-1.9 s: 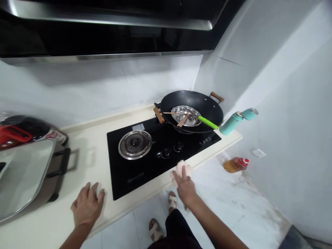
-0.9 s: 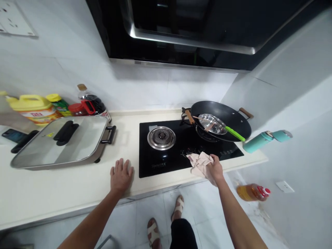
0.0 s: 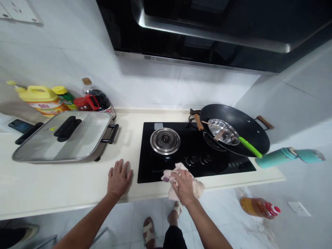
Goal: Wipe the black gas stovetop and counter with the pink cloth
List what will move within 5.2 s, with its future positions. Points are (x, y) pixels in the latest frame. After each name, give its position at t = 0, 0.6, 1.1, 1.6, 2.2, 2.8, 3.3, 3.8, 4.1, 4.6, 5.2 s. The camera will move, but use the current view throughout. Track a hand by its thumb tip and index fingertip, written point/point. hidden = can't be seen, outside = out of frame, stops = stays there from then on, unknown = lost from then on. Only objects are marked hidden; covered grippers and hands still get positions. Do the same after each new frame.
pink cloth: (181, 181) (184, 144) (154, 178) (219, 175) (143, 196) (206, 182) (174, 186) (216, 177) (240, 176) (243, 177) (273, 186)
left hand: (129, 171)/(128, 163) (129, 171)/(127, 163) (129, 171)/(127, 163) (130, 171)/(128, 163) (130, 171)/(128, 163) (130, 168)/(127, 162) (132, 167)/(131, 159) (156, 170)/(150, 164) stops
right hand: (175, 184)/(171, 176) (178, 145)/(181, 140) (146, 192)/(150, 179) (212, 178)/(224, 171) (138, 211)/(133, 198) (209, 190)/(207, 178) (170, 186)/(169, 180) (218, 184)/(214, 172) (243, 182)/(237, 169) (245, 183)/(240, 171) (276, 191)/(287, 182)

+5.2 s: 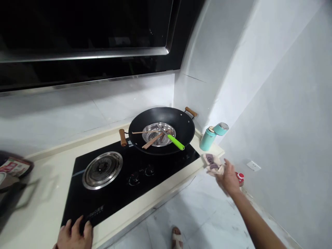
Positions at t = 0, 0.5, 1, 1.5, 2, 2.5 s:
pink cloth: (215, 168) (218, 156) (181, 199) (189, 156) (155, 189) (200, 165)
right hand: (218, 172)/(223, 160) (216, 160)/(213, 153) (178, 195)/(173, 184) (185, 151)/(187, 148) (145, 201)/(145, 189) (196, 161)/(200, 158)

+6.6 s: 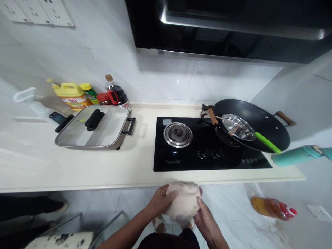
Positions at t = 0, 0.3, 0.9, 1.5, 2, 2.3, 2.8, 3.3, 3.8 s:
pink cloth: (183, 201) (185, 187) (191, 167) (196, 169) (155, 157) (160, 171) (195, 176) (145, 180) (138, 158)
left hand: (177, 193)/(176, 197) (176, 168)/(175, 171) (199, 172)/(190, 158) (201, 173)/(198, 156) (156, 159)/(158, 148) (164, 180)/(162, 164) (204, 190)/(208, 176) (146, 190)/(146, 178) (141, 152)/(136, 144)
right hand: (197, 199)/(189, 195) (200, 185)/(201, 186) (219, 164)/(221, 162) (219, 167)/(222, 164) stops

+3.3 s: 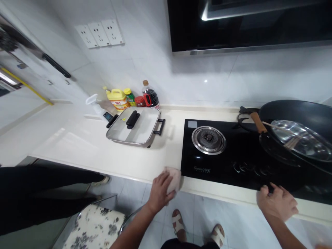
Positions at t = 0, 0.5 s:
pink cloth: (172, 180) (165, 156)
left hand: (172, 190)/(173, 178) (168, 151)/(164, 142)

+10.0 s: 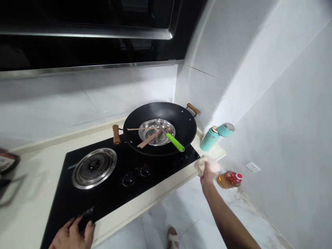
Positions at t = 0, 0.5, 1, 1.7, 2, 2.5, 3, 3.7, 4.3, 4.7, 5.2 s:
pink cloth: (206, 166) (197, 169) (184, 173) (190, 154) (182, 158) (166, 168) (168, 166) (176, 170) (136, 208) (200, 164) (130, 215)

